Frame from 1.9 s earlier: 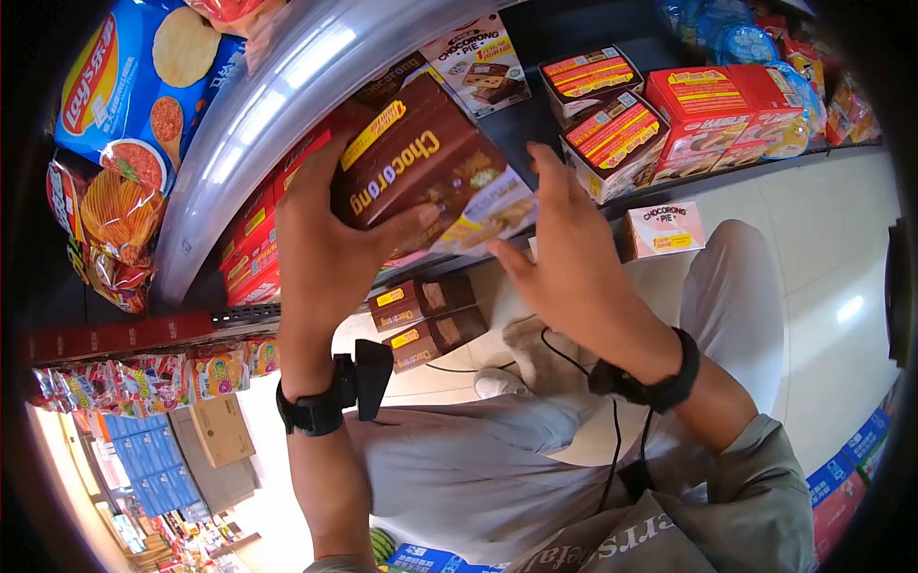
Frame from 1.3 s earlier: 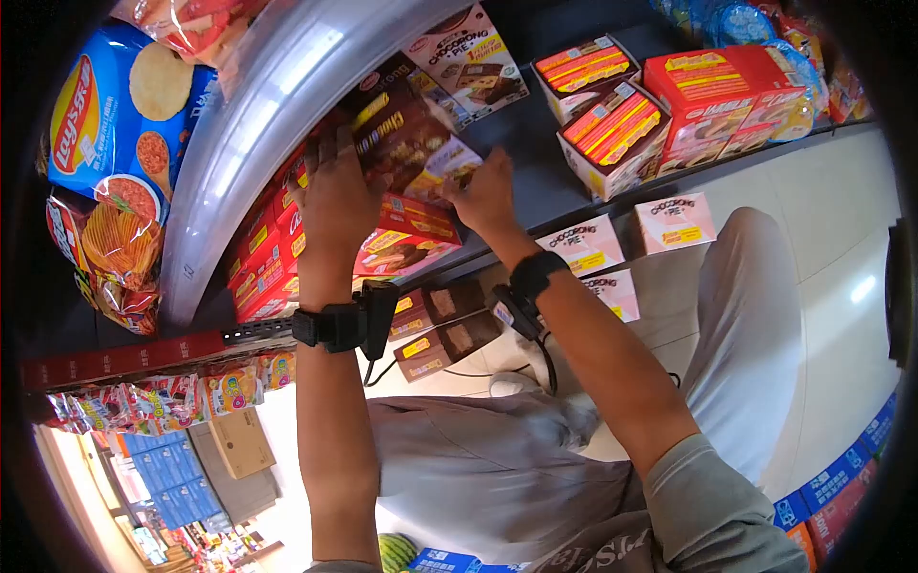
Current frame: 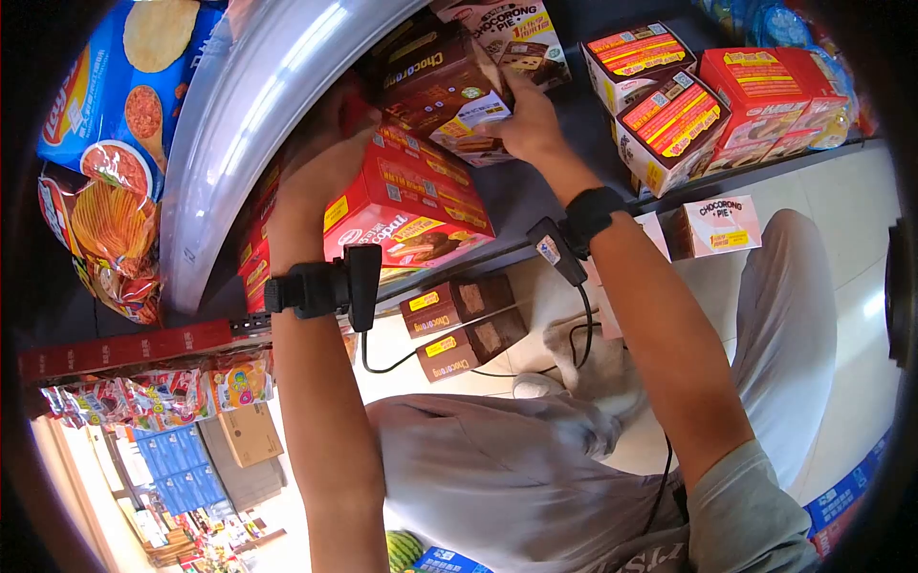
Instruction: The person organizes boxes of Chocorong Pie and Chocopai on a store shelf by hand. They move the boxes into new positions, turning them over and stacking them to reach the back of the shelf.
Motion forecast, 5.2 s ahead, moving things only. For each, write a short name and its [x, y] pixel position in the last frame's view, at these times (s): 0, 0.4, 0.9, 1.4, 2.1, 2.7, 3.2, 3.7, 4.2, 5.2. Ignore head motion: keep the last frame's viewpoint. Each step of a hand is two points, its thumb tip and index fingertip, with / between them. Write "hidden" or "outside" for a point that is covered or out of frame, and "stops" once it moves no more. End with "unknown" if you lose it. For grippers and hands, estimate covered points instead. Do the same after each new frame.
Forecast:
pink Chocorong Pie box: [516, 39] [516, 39] [501, 27] [499, 37] [507, 38] [507, 38] [507, 38] [507, 38] [507, 38] hidden
pink Chocorong Pie box: [608, 318] [608, 318] [608, 318] [608, 318] [608, 318] [627, 313] [606, 366] [538, 202] [512, 111] [500, 80]
left hand: [376, 115]/[348, 83] [378, 120]/[349, 83] [386, 125]/[349, 86] [383, 128]/[349, 84] [354, 120]/[337, 104] [592, 310]/[591, 275] [450, 210]/[467, 198] [388, 142]/[463, 158] [477, 250]/[494, 245] [513, 276]/[533, 259]
right hand: [476, 124]/[502, 68] [466, 126]/[490, 97] [512, 54]/[570, 32] [494, 58]/[543, 45] [498, 109]/[531, 72] [631, 313]/[630, 279] [631, 373]/[615, 325] [594, 159]/[570, 67] [528, 83]/[487, 4] [488, 49]/[434, 4]

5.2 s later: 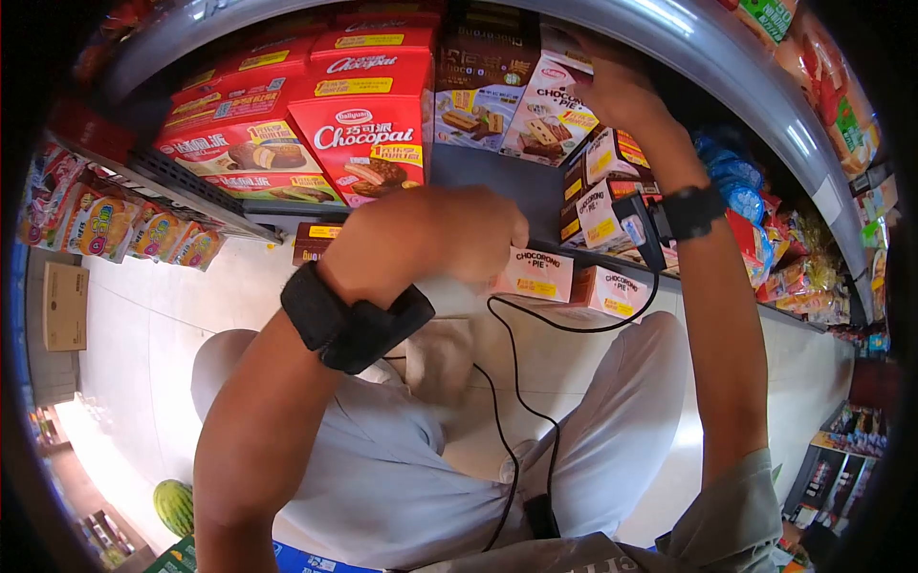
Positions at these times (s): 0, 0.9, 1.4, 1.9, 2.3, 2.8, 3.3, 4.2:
brown Chocorong box: [480, 86] [480, 86] [463, 80] [458, 79] [457, 86] [464, 109] [472, 110] [494, 209]
pink Chocorong Pie box: [556, 103] [596, 107] stops
left hand: [496, 240]/[504, 238] [460, 238]/[466, 239] [453, 210]/[438, 217] [444, 152]/[428, 125] [440, 165]/[427, 133] [431, 166]/[424, 144] [435, 177]/[433, 182] [507, 216]/[502, 163]
right hand: [565, 78]/[567, 25] [526, 271]/[534, 222] [482, 97]/[497, 53] [484, 93]/[504, 35] [488, 76]/[497, 45] [482, 97]/[501, 75] [496, 142]/[519, 87] [544, 294]/[551, 226]

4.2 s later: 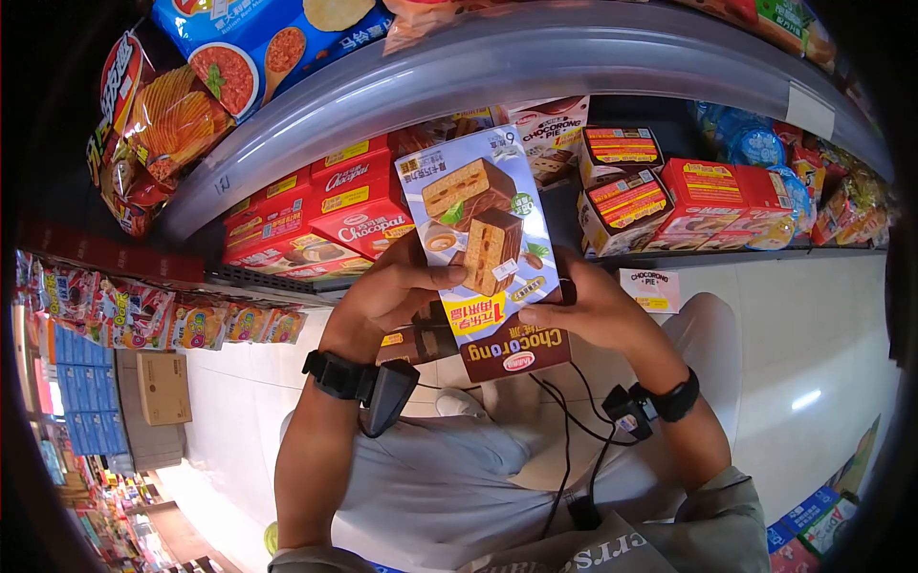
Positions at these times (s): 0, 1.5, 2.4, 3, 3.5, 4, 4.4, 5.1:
brown Chocorong box: [485, 255] [453, 164] [457, 137] stops
pink Chocorong Pie box: [549, 136] [549, 136] [534, 115] [534, 120] [531, 126] [530, 124] [530, 133] [530, 133]
left hand: [463, 272]/[468, 222] [508, 276]/[490, 265] [517, 302]/[483, 306] [520, 311]/[488, 316] [513, 320]/[476, 325] [508, 324]/[473, 324] [500, 317]/[471, 316] [406, 218]/[391, 256]
right hand: [522, 320]/[531, 257] [437, 135]/[404, 105] [535, 122]/[596, 88] [539, 131]/[580, 108] [504, 170]/[542, 168] [495, 171]/[520, 179] [478, 171]/[499, 180] [400, 363]/[398, 345]

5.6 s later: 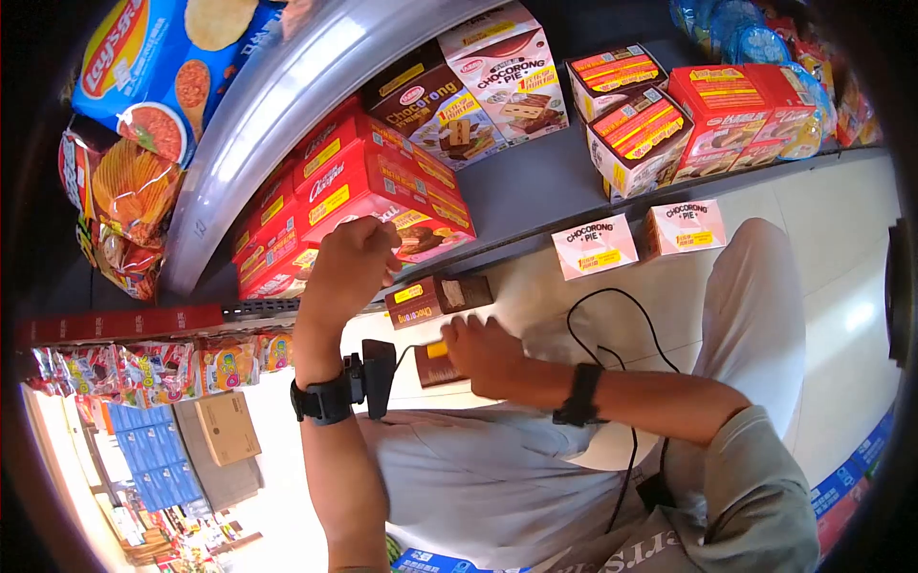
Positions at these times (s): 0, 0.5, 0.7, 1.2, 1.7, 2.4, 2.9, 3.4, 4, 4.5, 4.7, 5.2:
brown Chocorong box: [452, 358] [541, 295] [539, 280] [510, 205] [498, 221] [458, 186] [452, 139] [458, 142] [446, 113] stops
pink Chocorong Pie box: [594, 246] [594, 246] [594, 246] [594, 246] [594, 246] [594, 246] [594, 246] [594, 246] [579, 256] [563, 262] [529, 219] [522, 161]
left hand: [390, 231]/[393, 249] [503, 281]/[487, 190] [501, 263]/[495, 200] [431, 172]/[437, 164] [407, 186]/[423, 163] [442, 192]/[386, 122] [431, 142]/[441, 84] [420, 148]/[430, 99] [495, 209]/[501, 166] [536, 241]/[511, 162] [462, 186]/[440, 139] [489, 220]/[455, 117]
right hand: [476, 367]/[454, 334] [588, 254]/[566, 179] [564, 211]/[562, 135] [537, 258]/[565, 169] [541, 263]/[547, 222] [515, 279]/[536, 217] [481, 190]/[521, 162] [514, 216]/[521, 188] [604, 261]/[586, 220] [585, 220]/[603, 136] [598, 266]/[601, 214] [581, 248]/[615, 216]

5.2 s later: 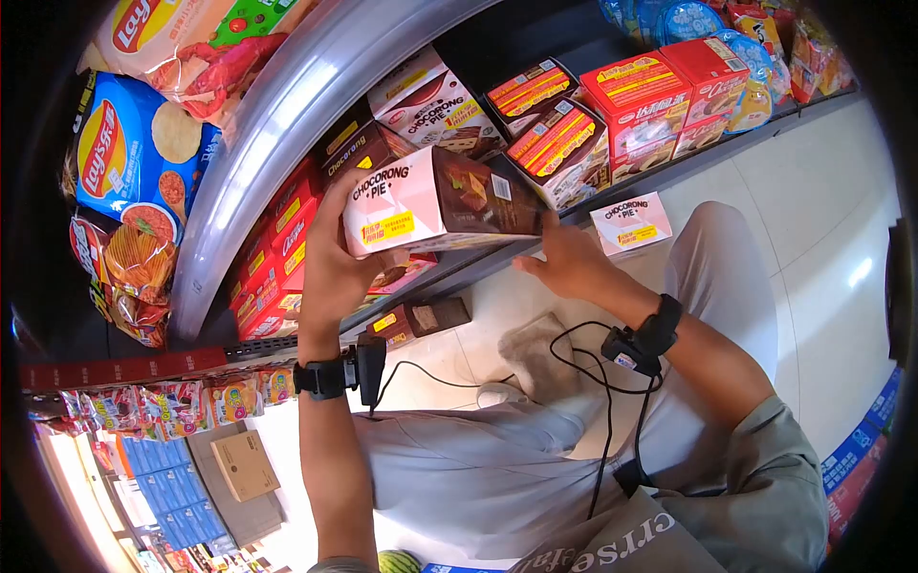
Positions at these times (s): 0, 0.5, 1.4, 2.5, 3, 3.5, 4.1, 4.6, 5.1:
pink Chocorong Pie box: [438, 201] [462, 176] [459, 147] [449, 141] stops
brown Chocorong box: [419, 321] [419, 321] [419, 321] [416, 321] [457, 309] [487, 238] [506, 216] [504, 223] [485, 260]
left hand: [412, 257]/[373, 177] [433, 219]/[414, 155] [428, 158]/[389, 110] [342, 198]/[337, 173] [357, 241]/[367, 237] [450, 275]/[445, 203] [452, 266]/[447, 194] [458, 263]/[455, 197] [462, 272]/[481, 225]
right hand: [518, 264]/[551, 228] [509, 250]/[536, 205] [474, 241]/[499, 176] [408, 343]/[393, 316] [496, 313]/[492, 245] [540, 270]/[560, 187] [545, 253]/[572, 191] [547, 259]/[572, 218] [567, 229]/[556, 208]

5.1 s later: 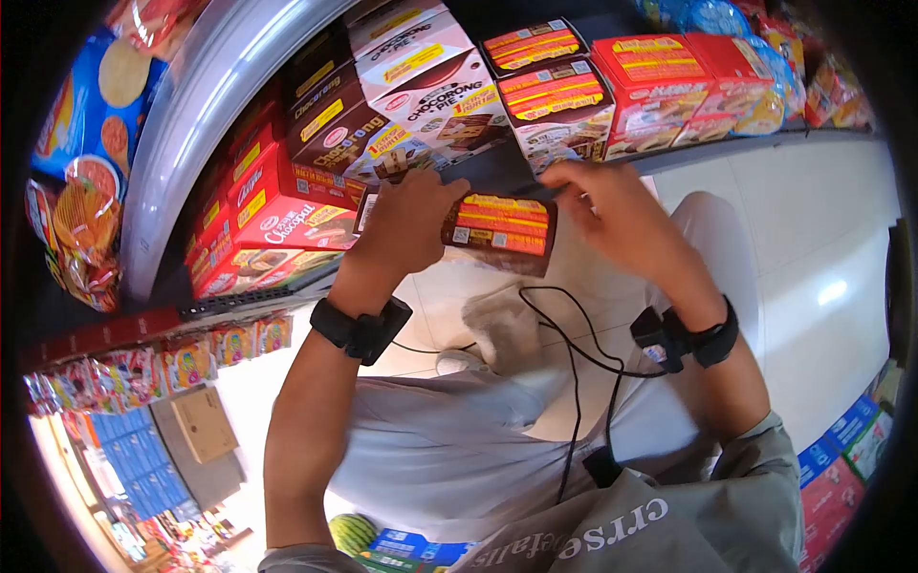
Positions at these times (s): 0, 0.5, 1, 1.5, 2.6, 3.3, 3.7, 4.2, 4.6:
brown Chocorong box: [462, 226] [444, 208] [436, 195] [445, 192] [429, 216] [442, 208] [444, 203] [465, 196] [485, 194]
left hand: [433, 235]/[460, 186] [417, 252]/[411, 201] [422, 230]/[412, 184] [431, 224]/[419, 175] [423, 226]/[420, 191] [424, 217]/[434, 171] [429, 222]/[432, 166] [445, 225]/[436, 165] [552, 149]/[528, 158]
right hand: [559, 202]/[549, 177] [507, 161]/[504, 147] [498, 170]/[496, 150] [500, 215]/[509, 143] [499, 224]/[499, 165] [511, 233]/[534, 178] [511, 227]/[528, 179] [518, 225]/[541, 174] [520, 225]/[544, 183]

